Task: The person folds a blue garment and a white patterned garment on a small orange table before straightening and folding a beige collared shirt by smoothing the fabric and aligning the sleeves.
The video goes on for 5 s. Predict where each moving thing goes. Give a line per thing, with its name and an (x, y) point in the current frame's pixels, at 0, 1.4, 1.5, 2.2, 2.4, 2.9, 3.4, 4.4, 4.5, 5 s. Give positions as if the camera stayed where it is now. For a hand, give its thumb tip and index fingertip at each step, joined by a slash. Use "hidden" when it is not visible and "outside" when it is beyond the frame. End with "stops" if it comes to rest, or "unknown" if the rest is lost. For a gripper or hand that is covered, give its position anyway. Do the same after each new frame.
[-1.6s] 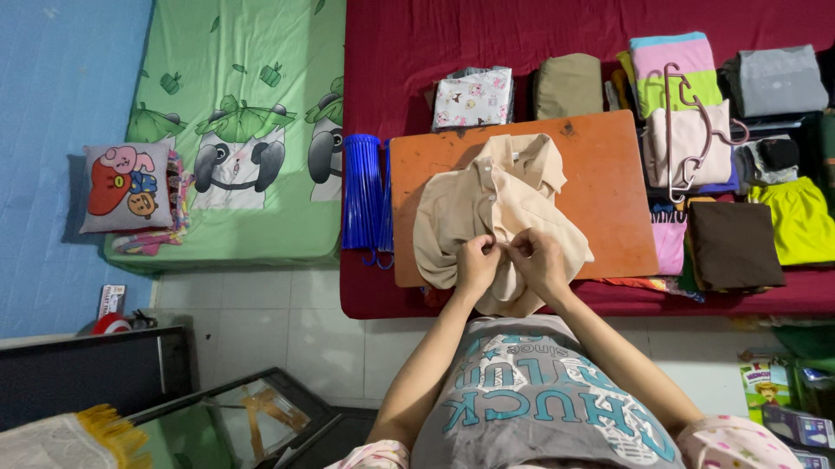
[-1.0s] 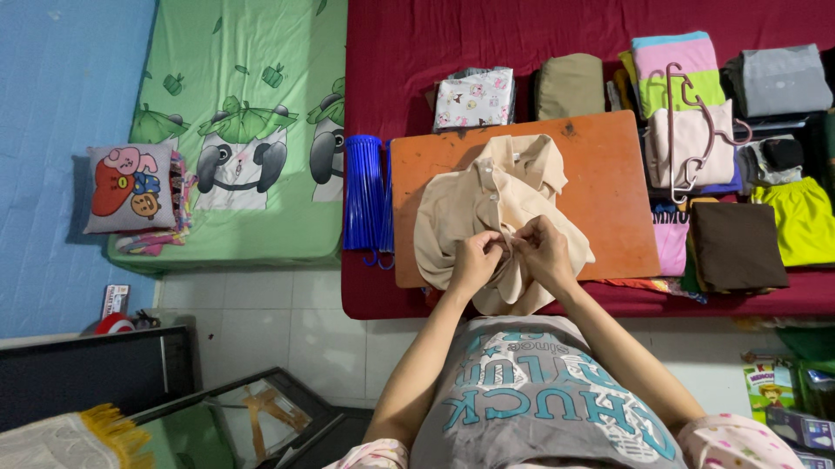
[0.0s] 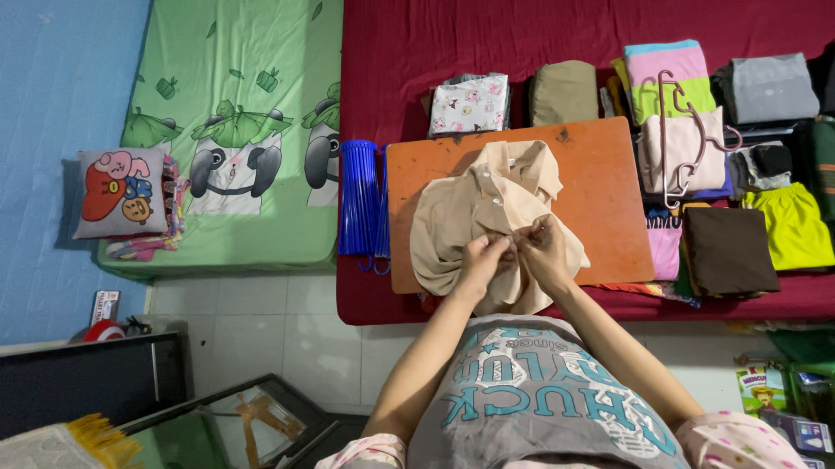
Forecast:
left hand: (507, 240)/(507, 241) (453, 200)/(468, 191) (435, 196)/(443, 193) (439, 248)/(436, 241) (435, 238)/(430, 234) (436, 218)/(442, 211) (452, 235)/(448, 211) (429, 231)/(426, 232) (430, 227)/(427, 231) (358, 206)/(358, 195)
right hand: (518, 235)/(534, 230) (551, 224)/(551, 220) (575, 207)/(574, 206) (530, 284)/(529, 291) (535, 291)/(512, 278) (517, 227)/(540, 208) (548, 209)/(549, 220) (704, 179)/(704, 182) (689, 189)/(693, 178) (728, 219)/(725, 191)

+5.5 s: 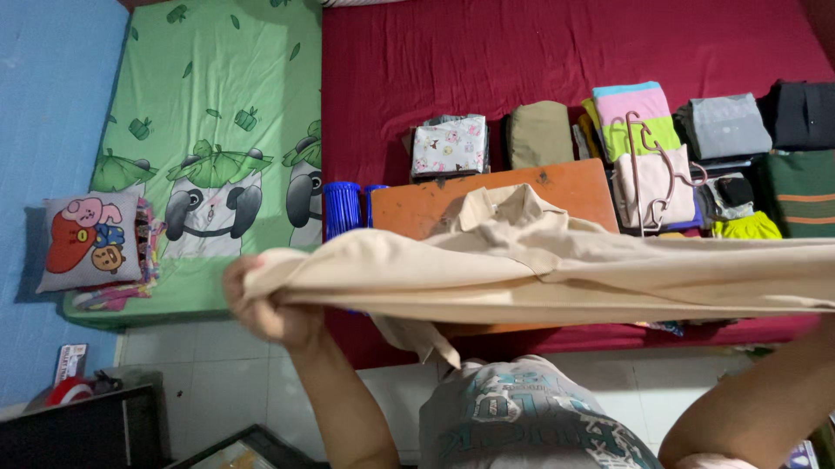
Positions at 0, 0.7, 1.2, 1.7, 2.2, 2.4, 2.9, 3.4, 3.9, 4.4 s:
beige collared shirt: (515, 264) (488, 94) (496, 256) (498, 286) (497, 268) (497, 269) (493, 273) (497, 271) (492, 266) (488, 257)
left hand: (260, 278)/(262, 261) (181, 150)/(181, 126) (411, 320)/(418, 326) (415, 348)/(407, 349) (457, 259)/(454, 252) (486, 243)/(478, 232) (459, 243)/(456, 244) (442, 228)/(446, 228) (461, 191)/(448, 183) (449, 178)/(445, 178)
right hand: (742, 228)/(726, 212) (827, 105)/(799, 104) (614, 297)/(605, 289) (584, 314)/(597, 313) (529, 239)/(532, 236) (510, 244)/(510, 249) (506, 238)/(507, 241) (464, 243)/(459, 241) (502, 210)/(506, 215) (483, 201)/(490, 208)

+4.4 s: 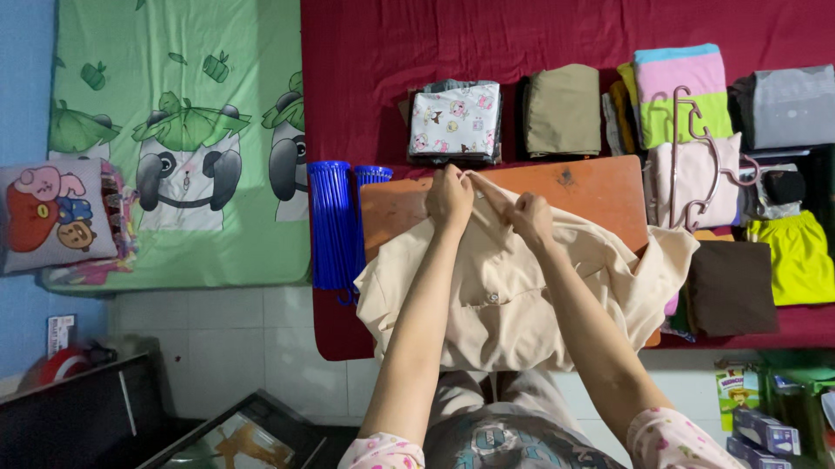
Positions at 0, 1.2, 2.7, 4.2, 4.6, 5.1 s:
beige collared shirt: (506, 280) (497, 244) (507, 254) (494, 260) stops
left hand: (465, 178)/(459, 178) (384, 190)/(384, 189) (404, 281)/(389, 281) (503, 339)/(489, 300) (505, 344)/(502, 308) (502, 340)/(490, 300)
right hand: (505, 208)/(512, 216) (593, 170)/(589, 165) (605, 284)/(609, 289) (488, 203)/(489, 210) (484, 180)/(485, 183) (468, 241)/(473, 212)

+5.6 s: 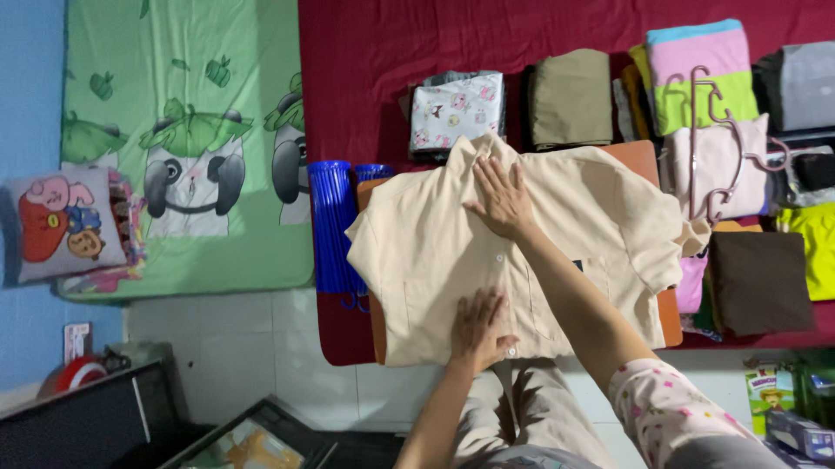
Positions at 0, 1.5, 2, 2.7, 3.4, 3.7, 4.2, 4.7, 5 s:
beige collared shirt: (509, 254) (515, 248) (534, 234) (526, 233) (498, 253) (498, 268) (509, 260) (510, 257) (520, 264)
left hand: (517, 338)/(502, 295) (571, 152)/(568, 138) (539, 110)/(534, 104) (347, 234)/(338, 227) (359, 277)/(352, 272) (329, 265)/(324, 264) (369, 269)/(361, 269) (360, 274)/(359, 264) (312, 248)/(321, 246)
right hand: (467, 202)/(480, 165) (644, 322)/(658, 329) (643, 361)/(642, 357) (690, 238)/(711, 234) (640, 225)/(640, 228) (693, 222)/(702, 217) (680, 265)/(681, 261) (671, 264)/(674, 257) (746, 221)/(742, 223)

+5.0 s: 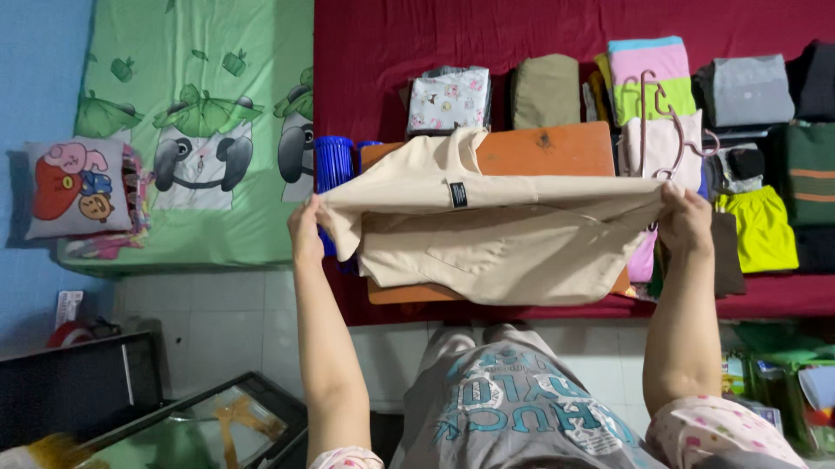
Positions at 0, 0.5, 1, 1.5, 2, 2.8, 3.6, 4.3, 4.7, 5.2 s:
beige collared shirt: (489, 215) (441, 22) (490, 175) (492, 200) (491, 199) (483, 194) (479, 199) (487, 203) (487, 201) (477, 199)
left hand: (314, 198)/(321, 199) outside (349, 239)/(347, 244) (350, 284)/(344, 290) (454, 236)/(451, 229) (477, 265)/(454, 235) (476, 250)/(457, 218) (545, 274)/(545, 264) (539, 286)/(542, 269) (463, 270)/(438, 244)
right hand: (662, 180)/(659, 182) outside (656, 206)/(653, 200) (627, 259)/(624, 257) (629, 215)/(636, 218) (616, 186)/(623, 194) (577, 239)/(589, 212) (629, 247)/(624, 251) (638, 218)/(631, 224) (616, 240)/(628, 241)

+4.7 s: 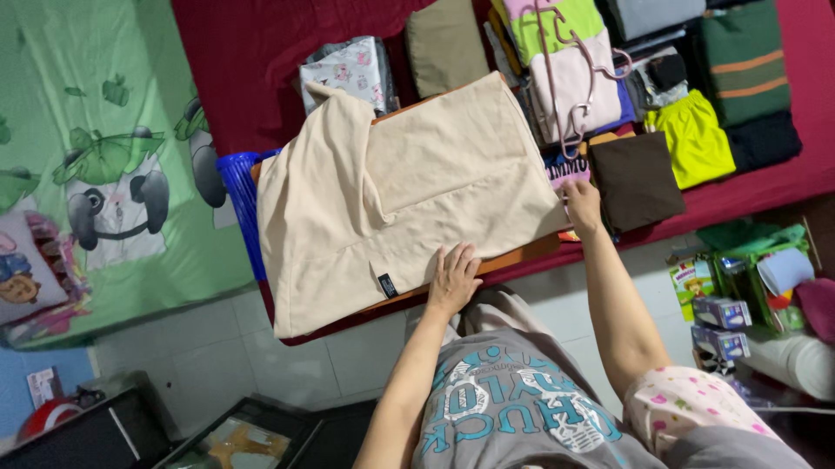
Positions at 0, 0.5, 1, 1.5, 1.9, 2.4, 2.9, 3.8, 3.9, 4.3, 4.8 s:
beige collared shirt: (404, 202) (394, 202) (399, 213) (392, 217) (389, 220) (388, 217) (389, 214) (412, 198) stops
left hand: (477, 279)/(476, 262) (400, 281)/(366, 263) (333, 295)/(297, 287) (281, 315)/(281, 325) (280, 291)/(287, 297) (316, 275)/(302, 269) (312, 285)/(304, 289) (320, 302)/(318, 293) (322, 299)/(319, 287) (339, 296)/(339, 292) (335, 300)/(331, 293)
right hand: (562, 180)/(558, 186) (545, 210)/(557, 207) (473, 232)/(484, 195) (469, 234)/(482, 197) (451, 199)/(463, 183) (312, 170)/(301, 166) (347, 128)/(352, 124) (521, 189)/(522, 184) (518, 180)/(516, 172) (509, 183)/(503, 173) (521, 161)/(534, 165)

